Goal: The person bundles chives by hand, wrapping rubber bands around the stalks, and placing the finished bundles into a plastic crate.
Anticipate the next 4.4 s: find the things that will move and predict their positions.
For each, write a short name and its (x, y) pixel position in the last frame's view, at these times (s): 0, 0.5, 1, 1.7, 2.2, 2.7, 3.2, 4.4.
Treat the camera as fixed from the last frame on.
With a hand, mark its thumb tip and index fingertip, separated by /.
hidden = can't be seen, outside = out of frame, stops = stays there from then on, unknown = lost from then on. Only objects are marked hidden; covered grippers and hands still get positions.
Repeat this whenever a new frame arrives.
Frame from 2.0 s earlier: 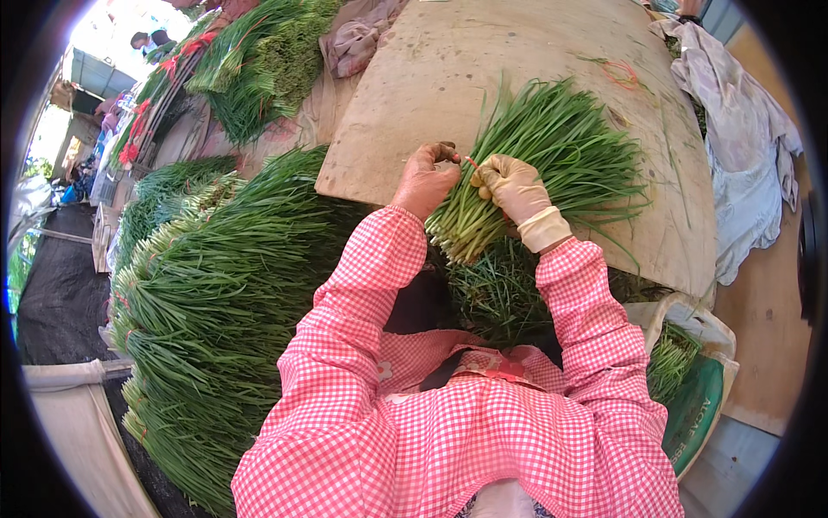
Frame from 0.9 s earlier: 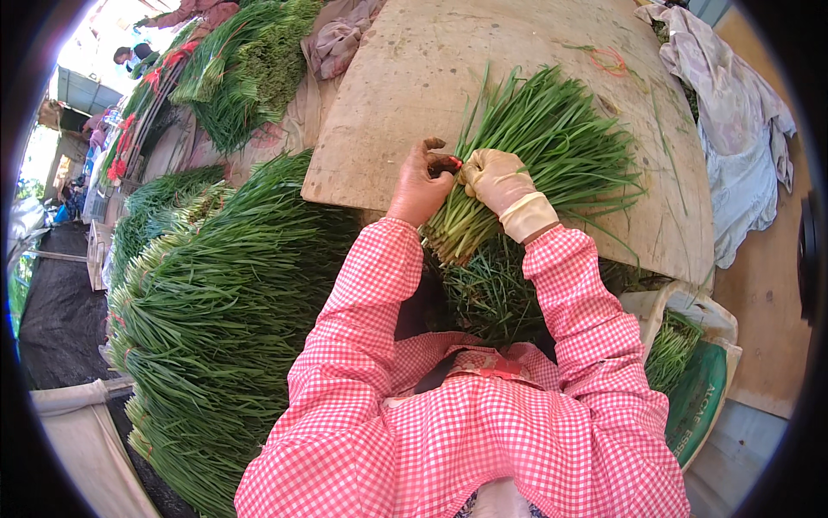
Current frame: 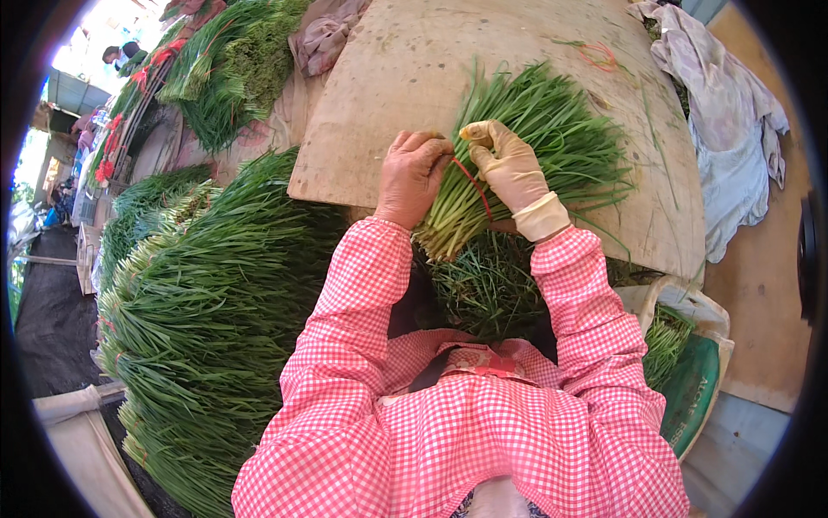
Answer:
bundle of green chives: (515, 149) (511, 164) (521, 154) (525, 164) (526, 166) (494, 188) (500, 194) (500, 182)
red tie band: (471, 181) hidden hidden hidden (490, 217) (485, 234) (492, 233) (518, 244)
left hand: (445, 156)/(450, 147) (478, 171)/(481, 160) (487, 164)/(482, 158) (495, 215)/(460, 170) (483, 228)/(456, 151) (492, 245)/(494, 234) (494, 243)/(466, 220) (525, 248)/(477, 219)
right hand: (472, 151)/(468, 141) (485, 159)/(473, 137) (496, 162)/(488, 158) (513, 182)/(506, 204) (531, 244)/(513, 253) (502, 287)/(471, 260) (510, 320)/(512, 296) (520, 307)/(525, 300)

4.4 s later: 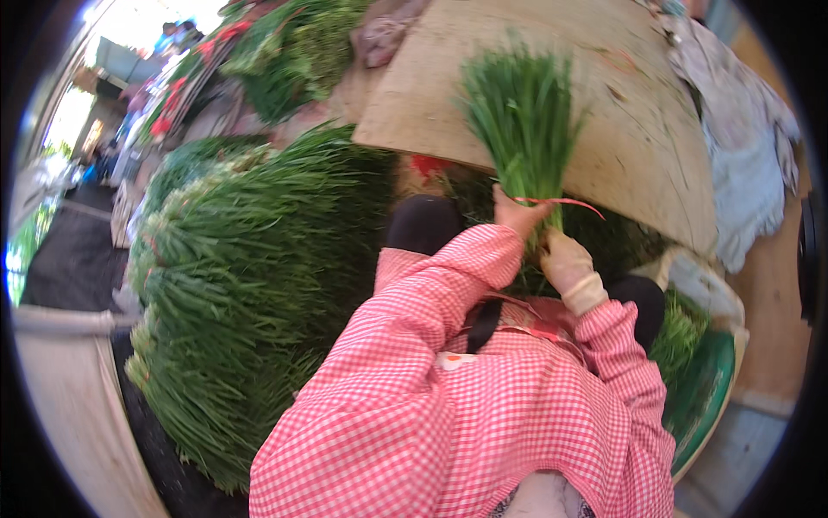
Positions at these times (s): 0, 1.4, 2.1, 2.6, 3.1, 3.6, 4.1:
bundle of green chives: (524, 142) (504, 151) (571, 166) (596, 46) (558, 42) (539, 104) (532, 123)
red tie band: (541, 201) (512, 176) (536, 242) (567, 128) (542, 118) (541, 164) (539, 144)
left hand: (547, 203)/(506, 180) (508, 181)/(522, 184) (537, 241)/(556, 210) (608, 89)/(578, 11) (547, 57)/(541, 42) (523, 62)/(511, 68) (516, 150)/(513, 138)
right hand: (541, 248)/(547, 244) (562, 294)/(558, 288) (601, 182)/(573, 170) (616, 66)/(614, 33) (564, 82)/(566, 70) (557, 81)/(574, 85) (561, 163)/(566, 150)

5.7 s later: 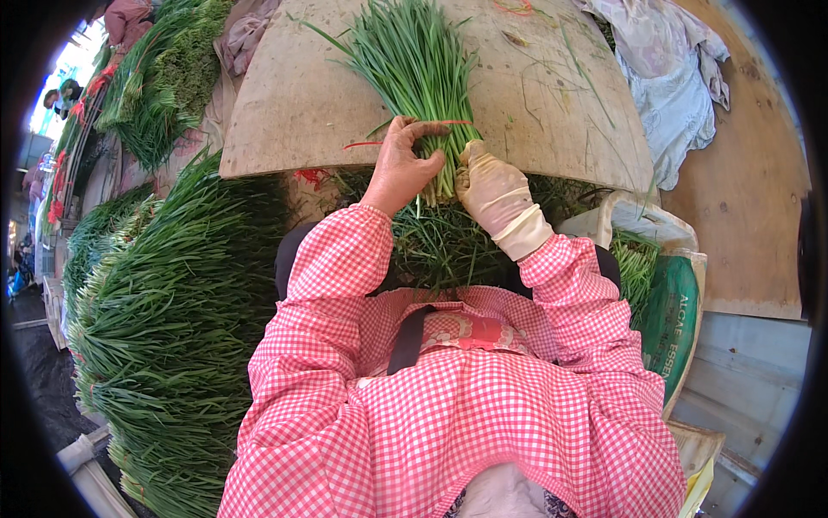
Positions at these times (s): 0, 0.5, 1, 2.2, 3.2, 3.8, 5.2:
bundle of green chives: (424, 91) (424, 98) (414, 100) (432, 106) (473, 89) (454, 97) (495, 118)
red tie band: (442, 123) (442, 121) (433, 121) (457, 141) (492, 114) (462, 120) (490, 159)
left hand: (439, 152)/(442, 133) (429, 151)/(430, 132) (408, 155)/(409, 131) (333, 257)/(338, 258) (303, 206)/(303, 196) (467, 140)/(489, 157) (493, 189)/(471, 170)
right hand: (466, 170)/(474, 155) (452, 243)/(457, 239) (470, 156)/(472, 146) (550, 244)/(545, 216) (538, 167)/(512, 159) (507, 178)/(486, 177) (517, 181)/(491, 181)

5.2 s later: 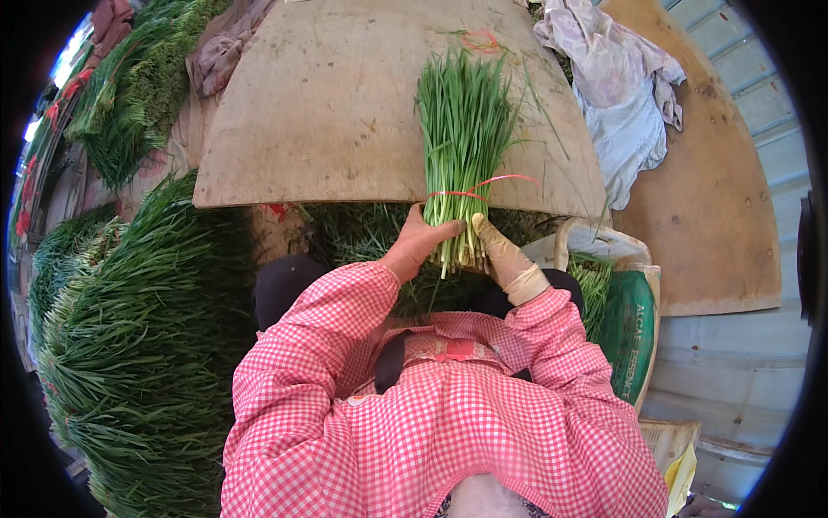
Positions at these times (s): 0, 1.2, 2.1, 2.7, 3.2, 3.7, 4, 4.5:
bundle of green chives: (462, 155) (463, 156) (464, 198) (489, 122) (511, 37) (491, 87) (441, 143) (440, 155)
red tie band: (457, 194) (461, 187) (454, 228) hidden hidden hidden hidden hidden
left hand: (460, 223)/(438, 205) (463, 212)/(463, 206) (431, 256)/(459, 267) (472, 234)/(454, 169) (496, 128)/(484, 63) (453, 112)/(453, 49) (422, 144)/(419, 128) (414, 154)/(415, 134)
right hand: (484, 216)/(458, 215) (504, 220)/(458, 220) (507, 209)/(447, 207) (491, 212)/(478, 176) (499, 119)/(500, 80) (486, 113)/(468, 95) (551, 131)/(542, 125) (426, 195)/(442, 126)

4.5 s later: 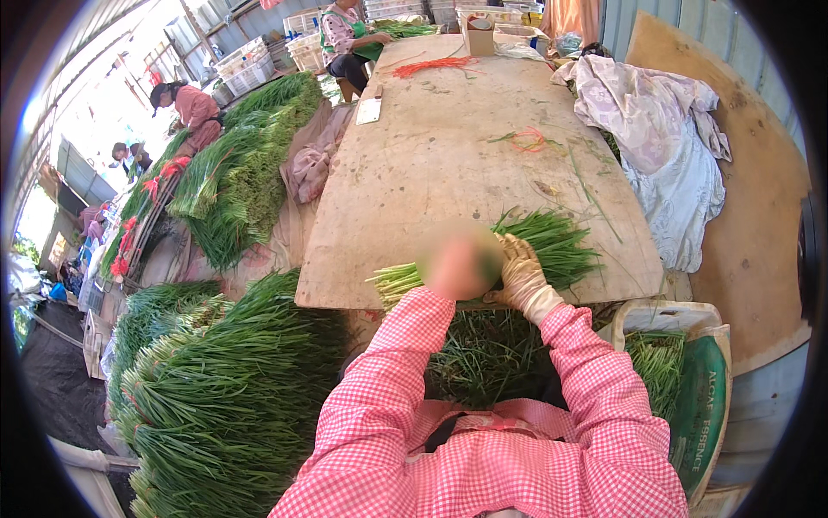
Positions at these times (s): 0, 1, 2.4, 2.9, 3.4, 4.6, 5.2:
bundle of green chives: (498, 262) (486, 262) (453, 281) (464, 279) (465, 276) (457, 272) (456, 275)
red tie band: hidden (427, 282) (427, 287) (428, 284) (428, 259) (420, 259) (418, 258)
left hand: (473, 265)/(472, 246) (417, 311)/(399, 268) (338, 274)/(351, 267) (374, 286)/(374, 284) (382, 290)/(381, 285) (364, 290)/(382, 277) (363, 290)/(385, 275)
right hand: (481, 302)/(489, 240) (467, 299)/(462, 262) (512, 245)/(511, 227) (428, 302)/(420, 278) (410, 292)/(415, 275) (408, 293)/(406, 289) (398, 295)/(395, 282)

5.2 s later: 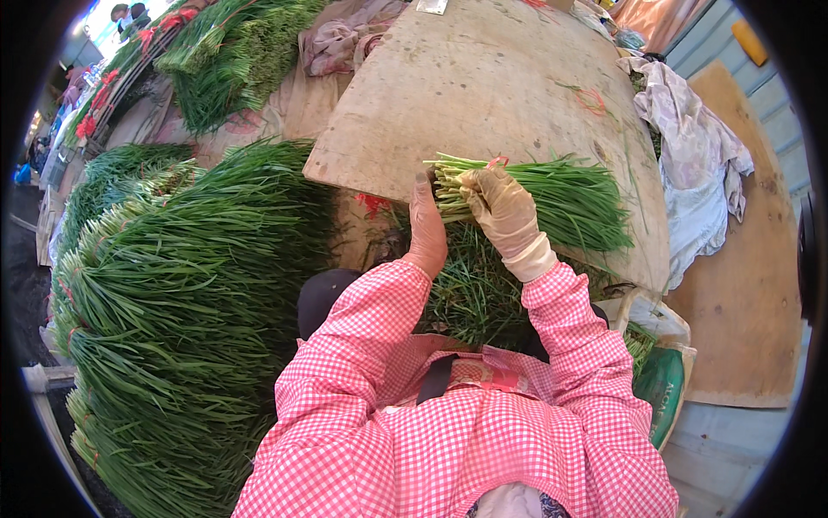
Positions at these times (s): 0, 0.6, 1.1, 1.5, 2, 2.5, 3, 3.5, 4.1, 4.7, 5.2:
bundle of green chives: (533, 198) (533, 202) (538, 200) (535, 202) (542, 199) (544, 199) (538, 212) (540, 215) (552, 209) (563, 209) (541, 211)
red tie band: (497, 163) (501, 175) (500, 175) (500, 190) (496, 181) (506, 182) (507, 203) (506, 208) (503, 209) (507, 211) (509, 213)
left hand: (415, 177)/(437, 169) (419, 176)/(435, 170) (421, 174)/(443, 171) (444, 168)/(420, 147) (464, 229)/(466, 163) (464, 231)/(467, 168) (463, 175)/(448, 148) (449, 186)/(445, 181) (473, 223)/(469, 169) (482, 239)/(485, 176) (466, 215)/(472, 176)
right hand: (465, 196)/(467, 180) (458, 197)/(455, 189) (453, 190)/(446, 177) (530, 177)/(530, 158) (500, 201)/(510, 165) (514, 199)/(513, 174) (522, 208)/(522, 205) (519, 223)/(520, 222) (516, 230)/(519, 227) (529, 188)/(514, 185) (498, 238)/(496, 254)

